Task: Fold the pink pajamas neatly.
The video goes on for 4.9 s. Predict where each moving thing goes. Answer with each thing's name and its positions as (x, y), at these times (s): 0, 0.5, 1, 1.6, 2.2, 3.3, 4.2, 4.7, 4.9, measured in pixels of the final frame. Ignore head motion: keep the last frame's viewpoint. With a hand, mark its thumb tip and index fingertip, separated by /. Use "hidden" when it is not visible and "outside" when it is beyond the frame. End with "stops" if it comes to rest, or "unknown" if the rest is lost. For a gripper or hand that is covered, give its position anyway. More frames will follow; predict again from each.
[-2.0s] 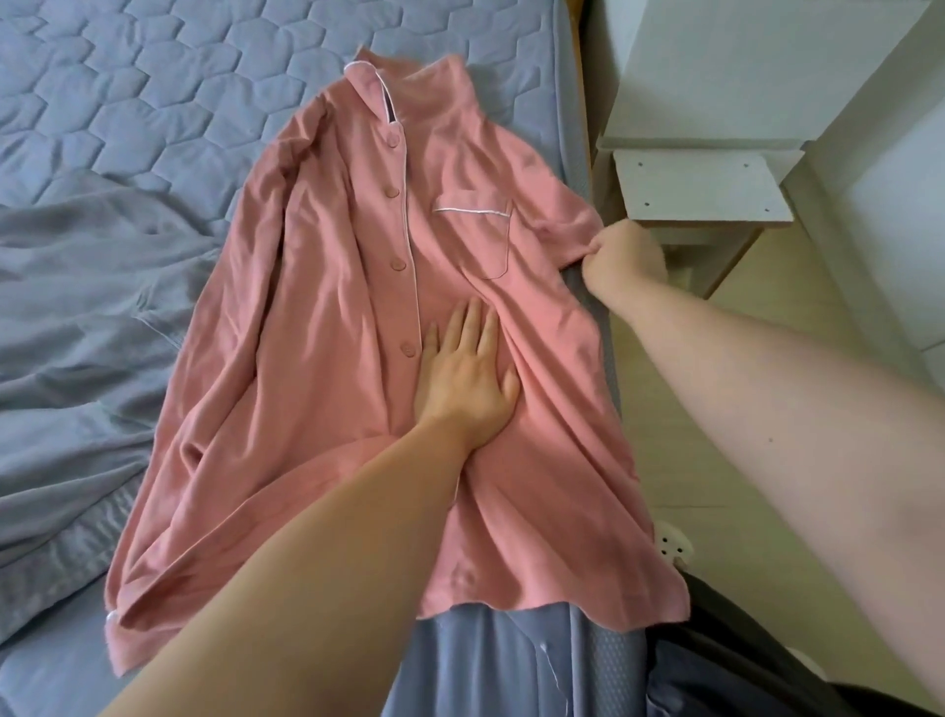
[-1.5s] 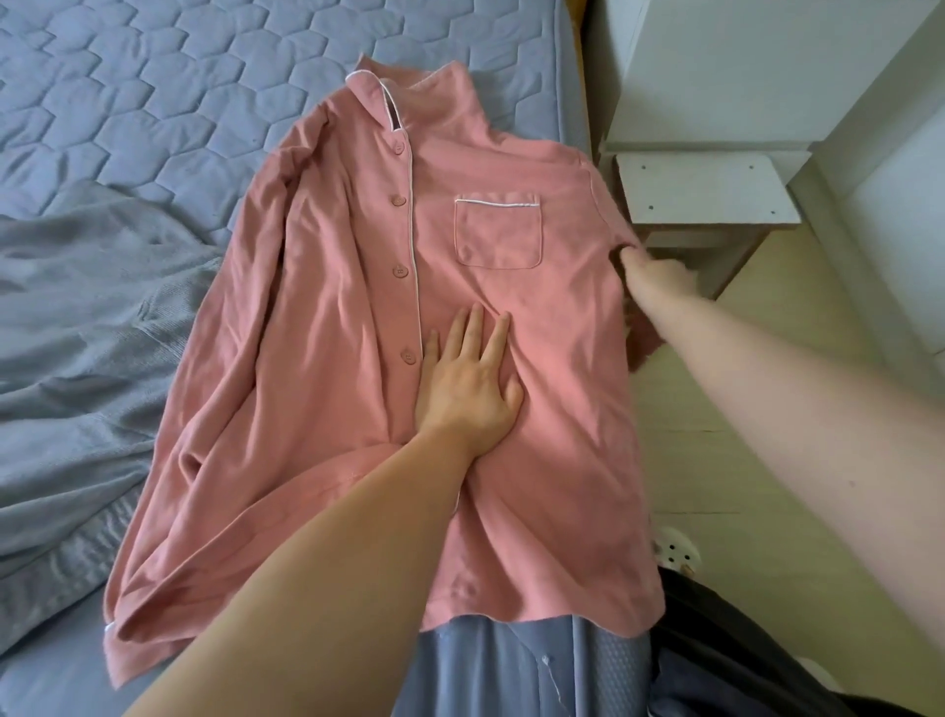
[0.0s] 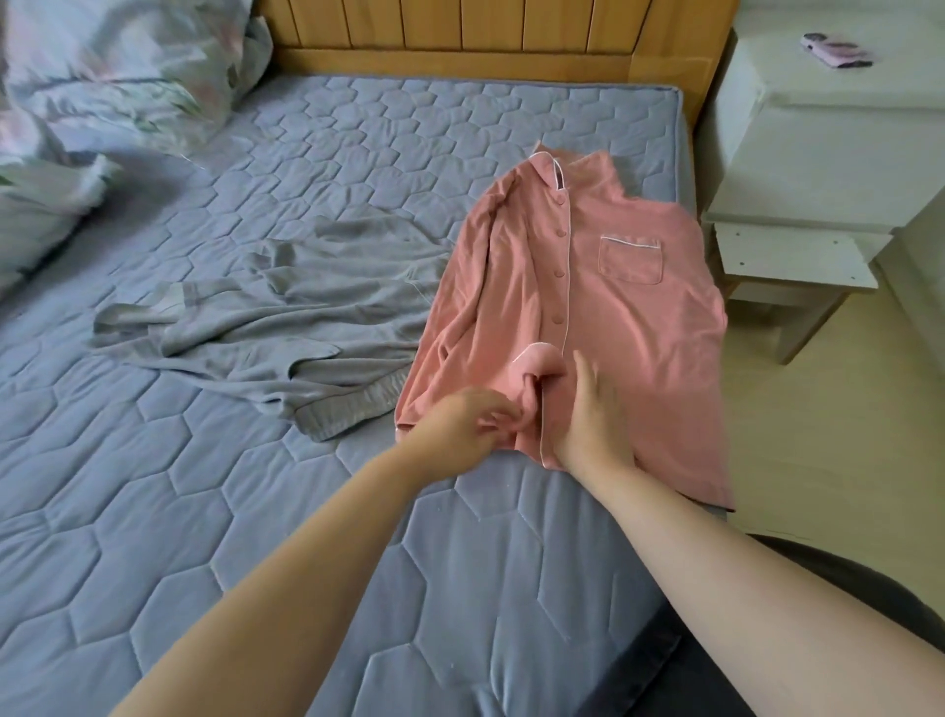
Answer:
pink pajama shirt: (569, 325) (562, 318) (566, 319) (565, 316) (565, 312) (553, 334) (557, 328) (582, 352) (596, 357)
left hand: (496, 429)/(516, 419) (466, 457)/(470, 399) (462, 430)/(462, 426) (411, 401)/(414, 397) (464, 410)/(429, 375) (361, 438)/(357, 404) (548, 398)/(546, 385) (598, 298)/(574, 273) (605, 290)/(585, 262)
right hand: (547, 425)/(581, 353) (512, 395)/(532, 349) (604, 458)/(604, 452) (595, 429)/(575, 423) (580, 426)/(559, 400) (545, 474)/(562, 477) (661, 452)/(657, 424) (647, 322)/(652, 294) (640, 284)/(642, 256)

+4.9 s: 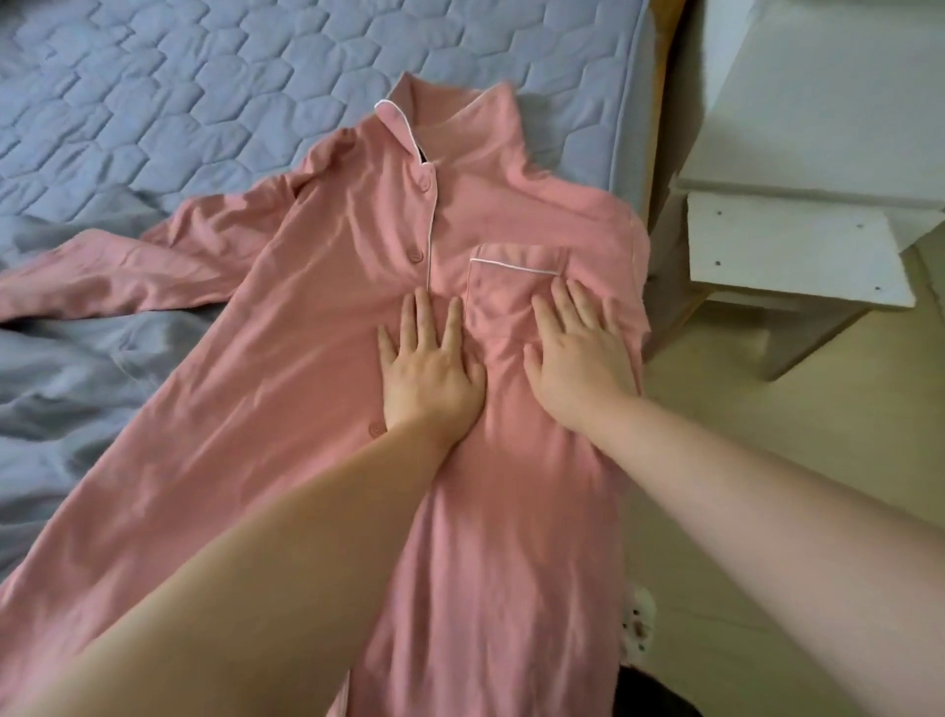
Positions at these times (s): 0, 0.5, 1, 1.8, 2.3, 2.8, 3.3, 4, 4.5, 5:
pink pajama shirt: (450, 458) (391, 394) (389, 380) (391, 255) (388, 312) (388, 337) (382, 341) (394, 340) (398, 355) (401, 356)
left hand: (468, 350)/(450, 293) (465, 364)/(449, 314) (463, 304)/(450, 312) (455, 138)/(465, 120) (485, 172)/(488, 201) (497, 206)/(499, 194) (399, 149)/(410, 145) (235, 319)/(94, 360) (249, 351)/(131, 345) (193, 362)/(137, 334)
right hand: (526, 338)/(539, 285) (529, 316)/(540, 304) (535, 294)/(528, 289) (507, 76)/(507, 94) (533, 123)/(550, 120) (543, 108)/(540, 109) (397, 118)/(407, 127) (205, 219)/(184, 207) (70, 235)/(86, 245) (46, 118)/(68, 87)

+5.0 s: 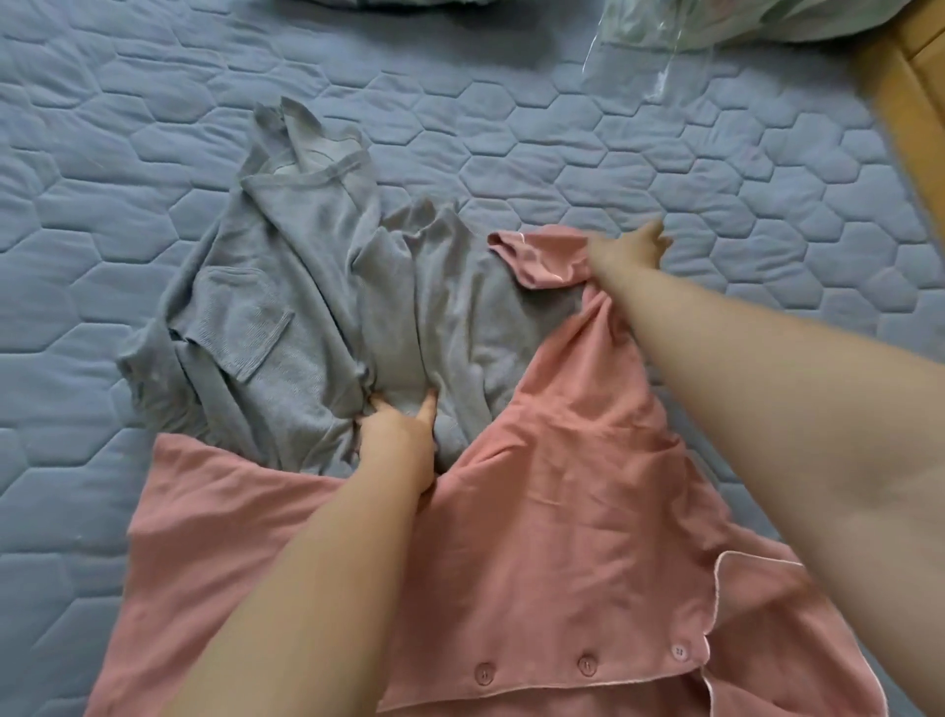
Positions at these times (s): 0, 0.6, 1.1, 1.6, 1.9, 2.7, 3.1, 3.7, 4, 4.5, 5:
pink pajama shirt: (472, 658) (499, 624) (498, 607) (472, 635) (470, 659) (459, 681) (470, 692) (465, 673) (485, 670) (461, 683) (396, 710)
left hand: (419, 448)/(437, 380) (450, 399)/(451, 356) (452, 395)/(451, 354) (447, 386)/(448, 348) (472, 407)/(453, 374) (713, 584)/(705, 595) (676, 577)/(669, 529) (649, 588)/(647, 522) (521, 578)/(519, 512) (216, 464)/(163, 469) (124, 472)/(108, 451)
right hand: (609, 234)/(654, 223) (574, 263)/(572, 255) (625, 224)/(650, 223) (655, 282)/(650, 310) (666, 388)/(662, 429) (797, 601)/(806, 623) (860, 579)/(848, 564) (737, 487)/(733, 471) (609, 531)/(602, 465) (327, 476)/(347, 455) (310, 455)/(321, 427)

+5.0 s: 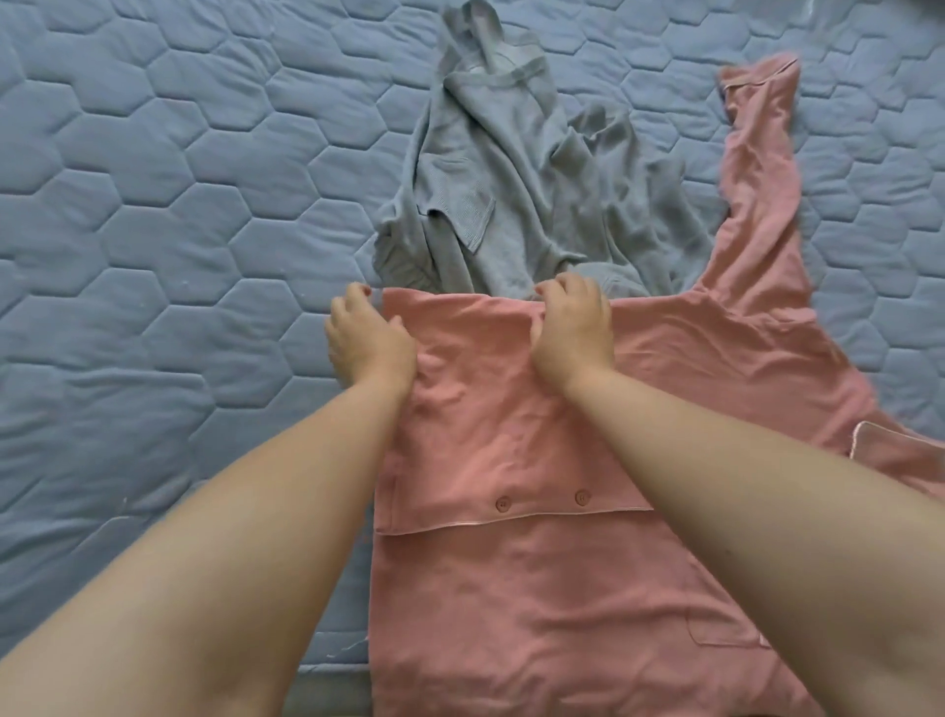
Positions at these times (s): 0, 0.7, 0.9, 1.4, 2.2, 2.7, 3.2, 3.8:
pink pajama shirt: (628, 495) (616, 485) (627, 494) (642, 511) (655, 524) (716, 588) (758, 632) (780, 669)
left hand: (390, 318)/(372, 302) (581, 526)/(589, 469) (633, 615)/(630, 548) outside outside outside outside outside
right hand: (541, 313)/(542, 294) (640, 522)/(638, 468) (706, 629)/(690, 562) outside/(809, 705) outside outside outside outside

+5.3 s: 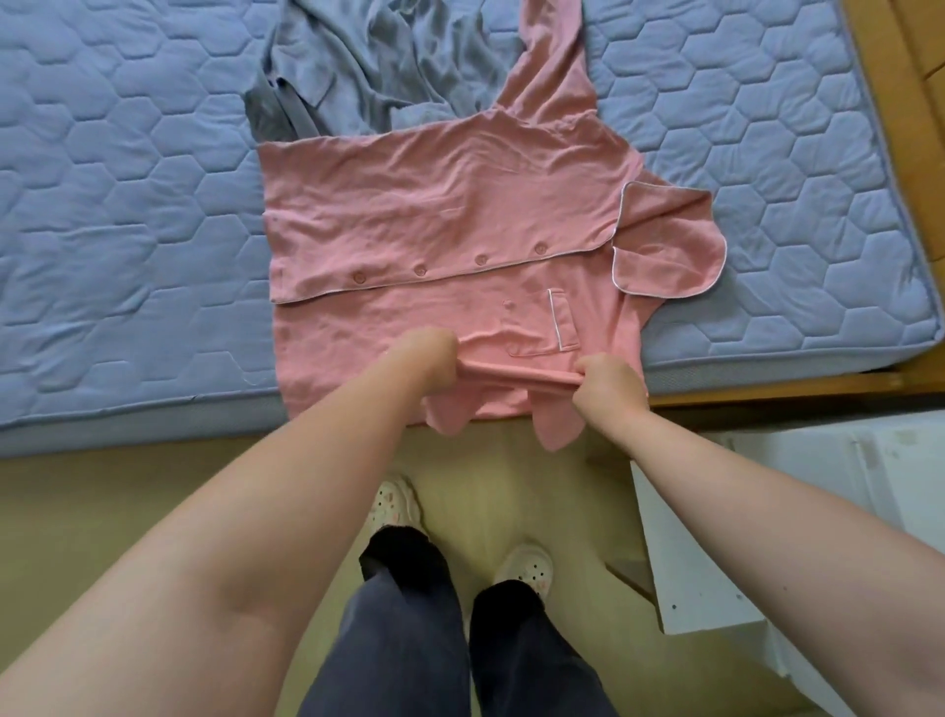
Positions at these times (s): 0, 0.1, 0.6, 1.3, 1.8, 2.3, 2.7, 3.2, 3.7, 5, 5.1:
pink pajama shirt: (461, 269) (457, 265) (453, 250) (443, 243) (457, 254) (464, 251) (466, 254) (463, 259) (461, 256) (475, 255) (478, 259)
left hand: (445, 372)/(444, 366) (415, 343)/(419, 340) (360, 230)/(363, 208) (308, 202)/(306, 205) (424, 286)/(451, 251) (535, 300)/(540, 300) (540, 270)/(547, 267) (477, 318)/(488, 295) (350, 258)/(340, 230) (504, 103)/(489, 76) (504, 101)/(488, 73)
right hand: (593, 390)/(577, 391) (585, 371)/(568, 372) (525, 282)/(528, 256) (430, 284)/(433, 263) (499, 304)/(502, 281) (627, 336)/(619, 315) (631, 303)/(629, 306) (586, 352)/(583, 344) (485, 316)/(479, 290) (542, 126)/(555, 96) (536, 139)/(548, 123)

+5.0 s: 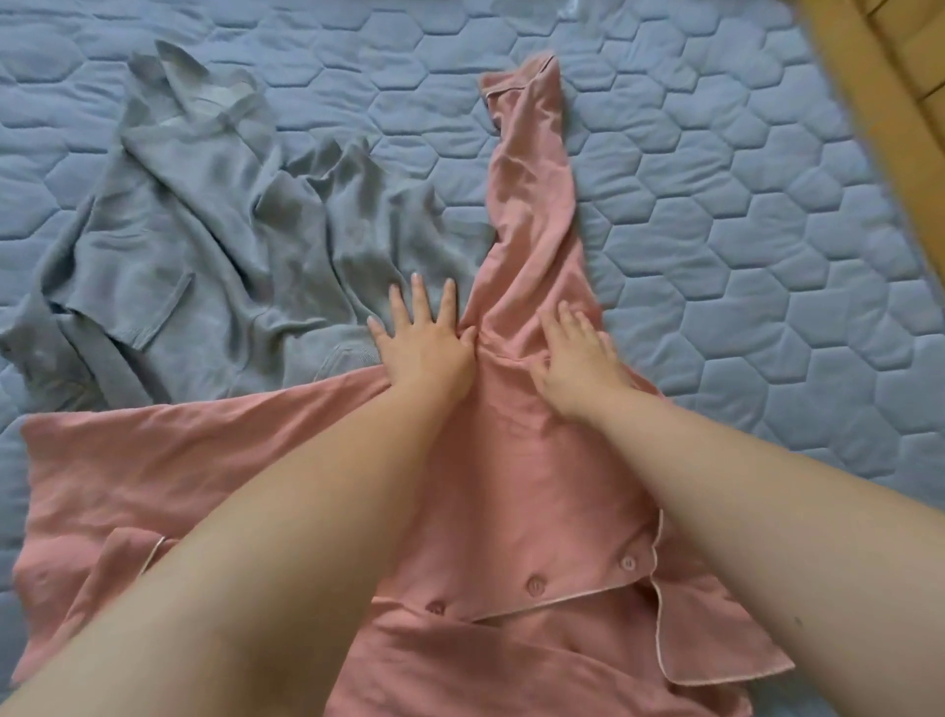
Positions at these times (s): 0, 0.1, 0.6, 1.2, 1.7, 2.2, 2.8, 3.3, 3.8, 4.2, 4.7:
pink pajama shirt: (428, 577) (433, 574) (455, 527) (469, 474) (441, 517) (402, 587) (406, 618) (410, 652) (416, 665) (383, 657) (360, 665)
left hand: (470, 320)/(447, 276) (470, 309)/(444, 265) (461, 311)/(436, 271) (460, 312)/(435, 272) (461, 302)/(443, 258) (387, 455)/(424, 465) (446, 503)/(465, 524) (439, 540)/(454, 585) (389, 602)/(419, 541) (264, 587)/(279, 614) (325, 665)/(329, 656)
right hand: (527, 356)/(544, 306) (518, 364)/(532, 329) (532, 236)/(544, 239) (533, 125)/(532, 145) (543, 187)/(537, 147) (540, 623)/(515, 600) (553, 507)/(531, 529) (504, 585)/(497, 592) (522, 602)/(517, 633) (437, 658)/(416, 647) (421, 685)/(356, 656)

